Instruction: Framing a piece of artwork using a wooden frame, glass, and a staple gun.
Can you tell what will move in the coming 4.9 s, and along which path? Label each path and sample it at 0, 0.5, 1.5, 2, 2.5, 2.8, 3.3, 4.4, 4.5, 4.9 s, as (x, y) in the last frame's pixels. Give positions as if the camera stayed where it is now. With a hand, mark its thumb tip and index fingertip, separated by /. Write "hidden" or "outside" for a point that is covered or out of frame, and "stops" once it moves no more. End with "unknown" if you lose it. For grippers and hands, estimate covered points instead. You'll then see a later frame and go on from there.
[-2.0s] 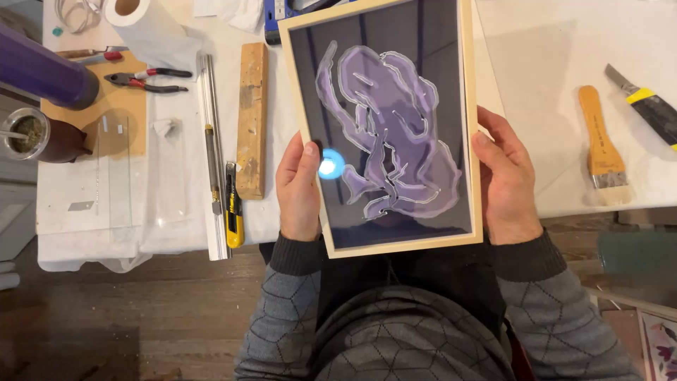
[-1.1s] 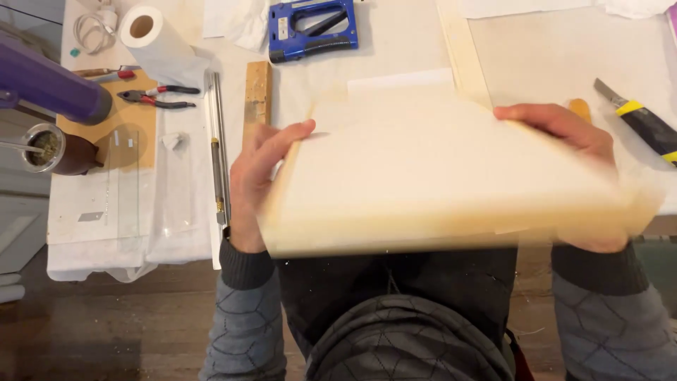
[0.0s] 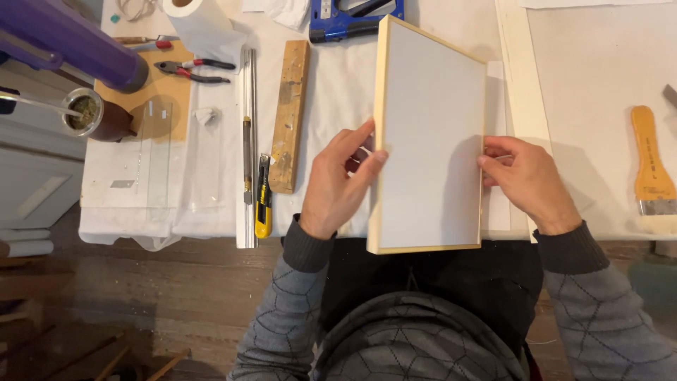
wooden frame with purple artwork: (428, 146) (475, 147) (534, 147) (534, 149) (451, 156) (429, 153) (428, 157) (454, 130) (455, 130) (421, 133)
left hand: (382, 154)/(374, 122) (492, 175)/(460, 101) (572, 187)/(561, 94) (570, 182)/(557, 98) (415, 177)/(402, 118) (368, 170)/(359, 143) (366, 157)/(359, 148) (377, 161)/(376, 139) (385, 164)/(383, 140) (405, 178)/(408, 160)
right hand: (481, 159)/(479, 143) (485, 156)/(487, 161) (548, 152)/(539, 162) (546, 151)/(570, 165) (515, 186)/(516, 179) (487, 201)/(487, 175) (482, 199)/(497, 168) (540, 161)/(546, 134) (527, 169)/(540, 134) (487, 165)/(487, 123)

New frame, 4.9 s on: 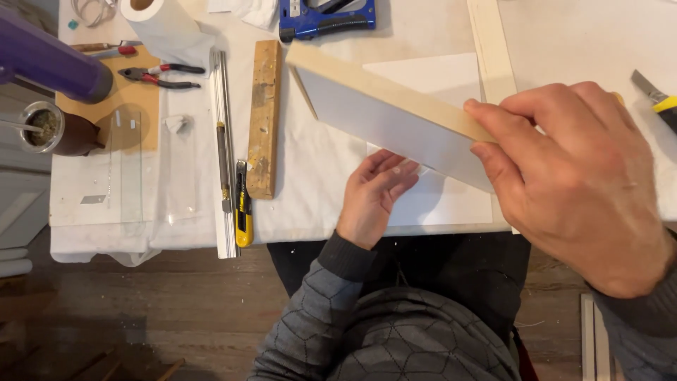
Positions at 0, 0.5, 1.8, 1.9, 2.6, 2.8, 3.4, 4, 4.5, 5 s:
wooden frame with purple artwork: (407, 122) (426, 168) (429, 120) (425, 110) (421, 117) (424, 117) (415, 114) (410, 108) (410, 93) (414, 99)
left hand: (394, 169)/(396, 151) (387, 177)/(400, 166) (308, 133)/(304, 114) (310, 134)/(306, 134) (293, 140)/(285, 111) (289, 141)/(285, 115) (288, 144)/(285, 126) (282, 145)/(281, 130) (289, 143)/(285, 120) (289, 139)/(290, 117)
right hand: (475, 150)/(473, 107) (463, 187)/(450, 167) (503, 131)/(530, 97) (502, 125)/(521, 103) (532, 134)/(557, 98) (529, 132)/(550, 93) (519, 125)/(526, 108) (521, 120)/(529, 111) (514, 110)/(524, 96) (536, 106)/(529, 94)

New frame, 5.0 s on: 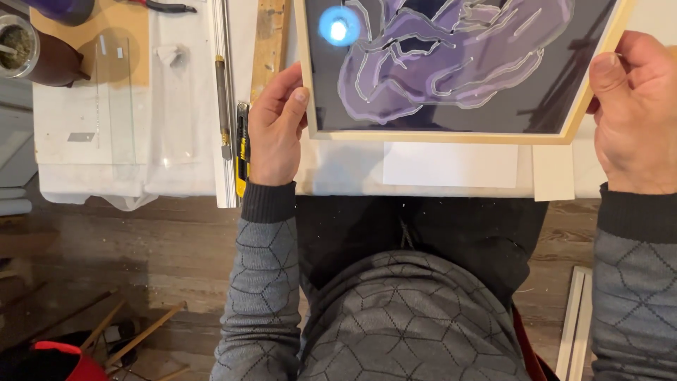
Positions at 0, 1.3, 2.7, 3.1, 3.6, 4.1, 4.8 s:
wooden frame with purple artwork: (453, 48) (382, 53) (467, 51) (465, 57) (446, 64) (437, 68) (430, 48)
left hand: (302, 89)/(303, 63) (337, 133)/(332, 113) (449, 50)/outside (447, 59)/(456, 9) (431, 58)/(440, 16) (276, 61)/(295, 51) (282, 46)/(295, 73)
right hand: (600, 62)/(585, 49) (485, 138)/(487, 110) (579, 67)/(593, 28) (580, 81)/(577, 89) (625, 52)/(602, 12) (660, 55)/(607, 24) (606, 18)/(549, 22)

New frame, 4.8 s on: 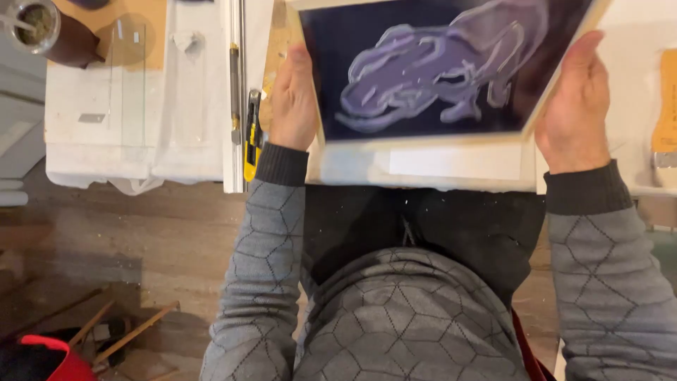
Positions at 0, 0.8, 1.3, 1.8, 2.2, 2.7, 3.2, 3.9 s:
wooden frame with purple artwork: (439, 66) (434, 118) (427, 107) (420, 124) (409, 111) (415, 110) (410, 101) (451, 98)
left hand: (301, 56)/(310, 82) (301, 76)/(328, 83) (324, 155)/(334, 145) (336, 149)/(339, 129) (319, 121)/(334, 111) (302, 74)/(320, 54) (303, 87)/(314, 70) (354, 117)/(371, 101)
right hand: (603, 46)/(550, 48) (580, 76)/(539, 83) (544, 145)/(526, 132) (577, 89)/(511, 94) (528, 124)/(495, 115) (551, 117)/(499, 119) (552, 136)/(493, 121) (542, 119)/(528, 111)

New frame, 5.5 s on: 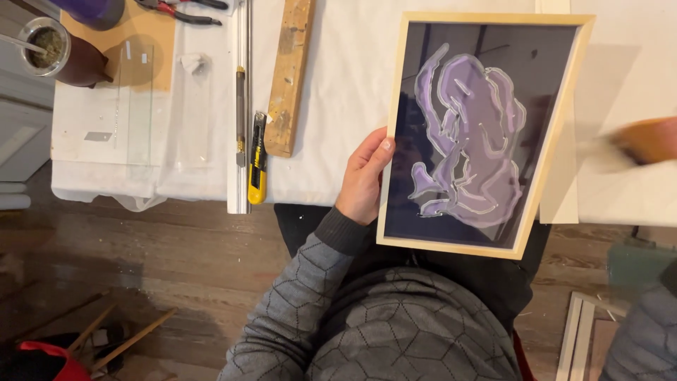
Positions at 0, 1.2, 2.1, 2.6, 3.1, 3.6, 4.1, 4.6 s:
wooden frame with purple artwork: (474, 135) (479, 127) (467, 138) (428, 204) (428, 213) (428, 206) (479, 108) (475, 55)
wide wooden-handled brush: hidden (675, 119) (645, 126) stops
left hand: (387, 142)/(401, 127) (383, 146)/(398, 129) (378, 148)/(394, 134) (352, 206)/(370, 198) (356, 211)/(373, 204) (357, 208)/(373, 199) (373, 158)/(382, 139) (367, 109)/(375, 82)

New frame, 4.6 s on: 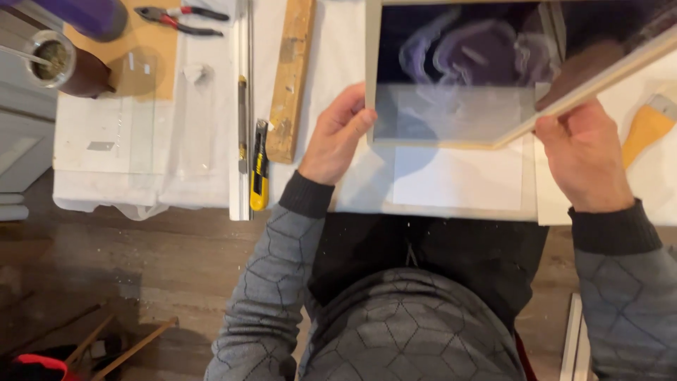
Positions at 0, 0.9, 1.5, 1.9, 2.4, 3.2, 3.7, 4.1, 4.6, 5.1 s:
wooden frame with purple artwork: (476, 64) (465, 77) (452, 85) (437, 111) (435, 126) (439, 121) (428, 133) stops
wide wooden-handled brush: (648, 127) (648, 127) (648, 127) (648, 127) (648, 127) (648, 127) (669, 146) (625, 159) (554, 180) (549, 186)
left hand: (373, 114)/(381, 88) (367, 111)/(370, 86) (359, 116)/(366, 89) (358, 138)/(367, 120) (356, 140)/(365, 121) (348, 133)/(353, 114) (353, 140)/(358, 121) (355, 140)/(361, 121) (358, 141)/(365, 122) (353, 141)/(361, 124)
right hand: (536, 116)/(538, 101) (529, 119)/(536, 109) (546, 114)/(531, 103) (518, 141)/(499, 127) (522, 141)/(499, 125) (553, 141)/(525, 141) (653, 185)/(652, 189) unknown

